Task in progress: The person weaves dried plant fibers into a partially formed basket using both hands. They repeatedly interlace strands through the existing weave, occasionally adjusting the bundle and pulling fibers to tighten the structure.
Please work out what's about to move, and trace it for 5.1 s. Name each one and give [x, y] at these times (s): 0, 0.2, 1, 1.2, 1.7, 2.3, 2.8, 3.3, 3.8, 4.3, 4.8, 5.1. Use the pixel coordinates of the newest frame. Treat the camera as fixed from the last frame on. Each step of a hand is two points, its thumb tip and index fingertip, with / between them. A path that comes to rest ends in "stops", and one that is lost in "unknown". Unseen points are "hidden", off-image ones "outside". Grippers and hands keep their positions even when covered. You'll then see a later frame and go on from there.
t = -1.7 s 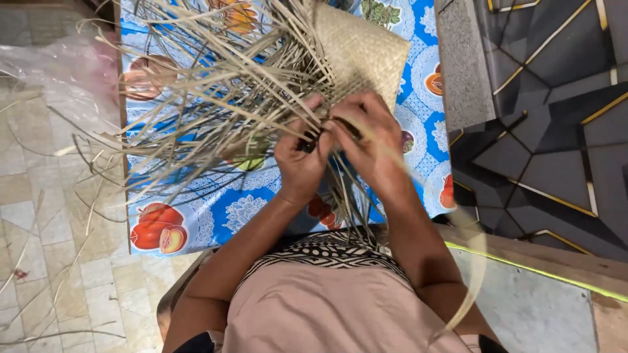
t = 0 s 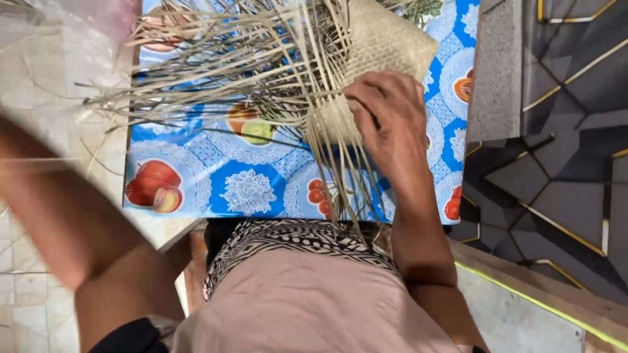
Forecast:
partially woven straw basket with loose fiber strands: [361, 67] [358, 65] [363, 91] [359, 84] [367, 95] [363, 96] [370, 89] [372, 87] [368, 89] stops
right hand: [354, 100]/[346, 95] [349, 106]/[344, 100] [378, 163]/[410, 130] [365, 172]/[395, 140] [319, 174]/[318, 165] [321, 153]/[325, 151] [325, 173]/[322, 163] [312, 144]/[315, 139] [322, 173]/[318, 167] [308, 133]/[312, 126] [331, 161]/[323, 160] [315, 150]/[316, 127]

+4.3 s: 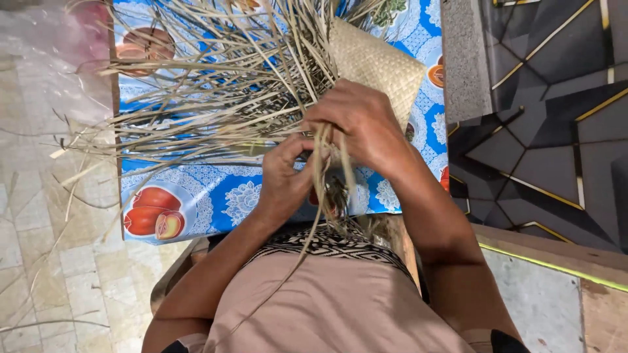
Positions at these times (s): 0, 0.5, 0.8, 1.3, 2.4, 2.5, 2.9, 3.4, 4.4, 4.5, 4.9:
partially woven straw basket with loose fiber strands: [353, 80] [356, 84] [357, 84] [357, 90] [366, 88] [367, 88] [366, 96] [362, 102] [381, 88] [388, 91] [364, 92]
left hand: [328, 149]/[325, 150] [316, 137]/[313, 141] [330, 144]/[332, 149] [320, 138]/[322, 140] [340, 151]/[343, 147] [339, 150]/[343, 148] [334, 154]/[331, 168] [342, 146]/[340, 150] [360, 123]/[354, 116] [367, 121]/[361, 112] [247, 16]/[242, 25]
right hand: [303, 132]/[306, 125] [328, 157]/[320, 157] [312, 148]/[311, 125] [334, 163]/[329, 162] [348, 141]/[342, 133] [345, 145]/[336, 142] [339, 167]/[324, 161] unknown

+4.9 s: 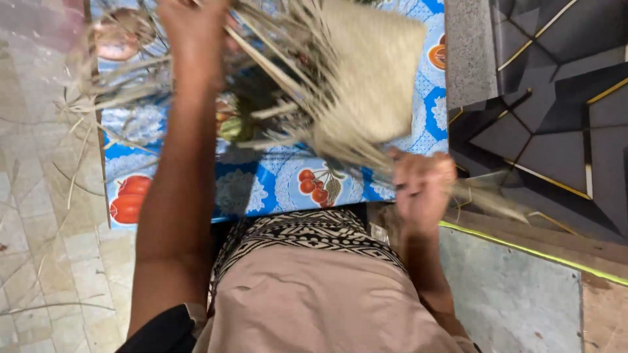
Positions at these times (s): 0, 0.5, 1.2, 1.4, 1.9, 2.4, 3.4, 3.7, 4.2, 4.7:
left hand: outside/[224, 2] [286, 122]/[259, 96] [338, 116]/[333, 120] [340, 116]/[330, 120] [335, 113]/[318, 82] [337, 100]/[317, 60] [104, 45]/[72, 16] [265, 212]/[272, 221] [313, 133]/[308, 130] [307, 131]/[310, 131]
right hand: [428, 168]/[422, 182] [430, 141]/[472, 115] [355, 109]/[337, 105] [338, 111]/[332, 104] [338, 104]/[338, 111] [198, 246]/[193, 250] [354, 80]/[354, 74] [410, 98]/[408, 87] [377, 169]/[395, 171] [330, 150]/[335, 122]

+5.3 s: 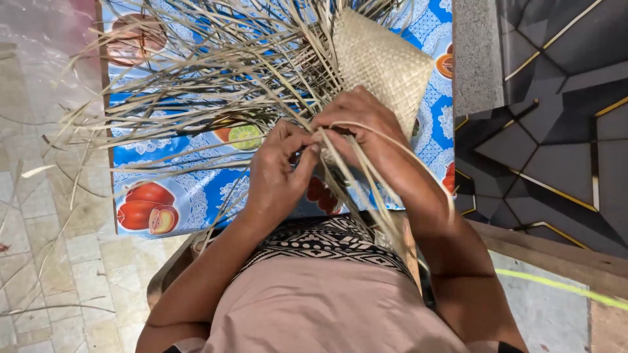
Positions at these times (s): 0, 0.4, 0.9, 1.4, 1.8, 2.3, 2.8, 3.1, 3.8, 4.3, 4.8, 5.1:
left hand: [313, 144]/[321, 140] [317, 143]/[318, 135] [316, 140]/[320, 137] [321, 137]/[319, 135] [318, 133]/[320, 132] [326, 135]/[326, 130] [329, 141]/[330, 142] [330, 135]/[332, 135] [332, 145]/[334, 142] [333, 138]/[333, 153] [330, 152]/[330, 149] [336, 139]/[337, 133]
right hand: [316, 130]/[311, 125] [318, 130]/[322, 128] [324, 156]/[313, 153] [322, 118]/[317, 114] [329, 158]/[318, 155] [330, 136]/[322, 126] [325, 130]/[314, 125] [337, 130]/[331, 125] [345, 127]/[334, 118] [342, 167]/[335, 169] [328, 124]/[323, 114] [335, 126]/[339, 119]

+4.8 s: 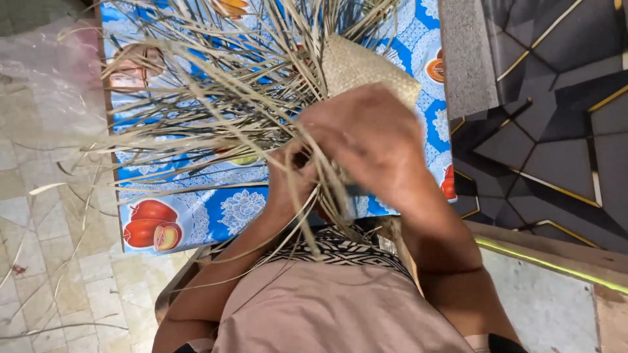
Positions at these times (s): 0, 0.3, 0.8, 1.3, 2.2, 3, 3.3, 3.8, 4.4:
partially woven straw basket with loose fiber strands: [349, 90] [350, 93] [349, 98] [350, 89] [356, 92] [355, 91] [348, 83] [337, 80] [343, 89]
left hand: [323, 161]/[323, 158] [328, 148]/[328, 142] [324, 145]/[325, 143] [336, 104]/[327, 108] [291, 141]/[273, 132] [345, 128]/[343, 137] [332, 126]/[323, 126] [329, 120]/[317, 105] [326, 118]/[313, 91]
right hand: [311, 136]/[307, 127] [324, 136]/[328, 129] [333, 171]/[325, 160] [323, 212]/[326, 198] [320, 176]/[322, 158] [411, 121]/[451, 89] [377, 136]/[398, 113] [322, 119]/[328, 116] [151, 308]/[137, 296]

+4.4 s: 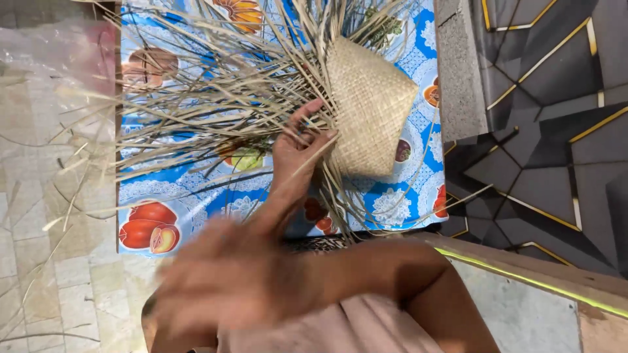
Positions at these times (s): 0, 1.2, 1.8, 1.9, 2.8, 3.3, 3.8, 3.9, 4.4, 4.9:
left hand: [335, 129]/[323, 104] [345, 134]/[326, 96] [281, 222]/[286, 186] [273, 230]/[292, 206] [318, 152]/[322, 149] [307, 158]/[315, 149] [317, 149]/[324, 150] [318, 146]/[322, 148] [324, 148]/[327, 148] [321, 138]/[323, 138]
right hand: [160, 301]/[144, 290] [330, 115]/[329, 123] [419, 162]/[431, 155] [401, 175]/[410, 171] [330, 166]/[325, 149] [319, 142]/[315, 137] [319, 135]/[313, 131] [319, 145]/[311, 138] [320, 133]/[314, 131] [335, 159]/[326, 150]

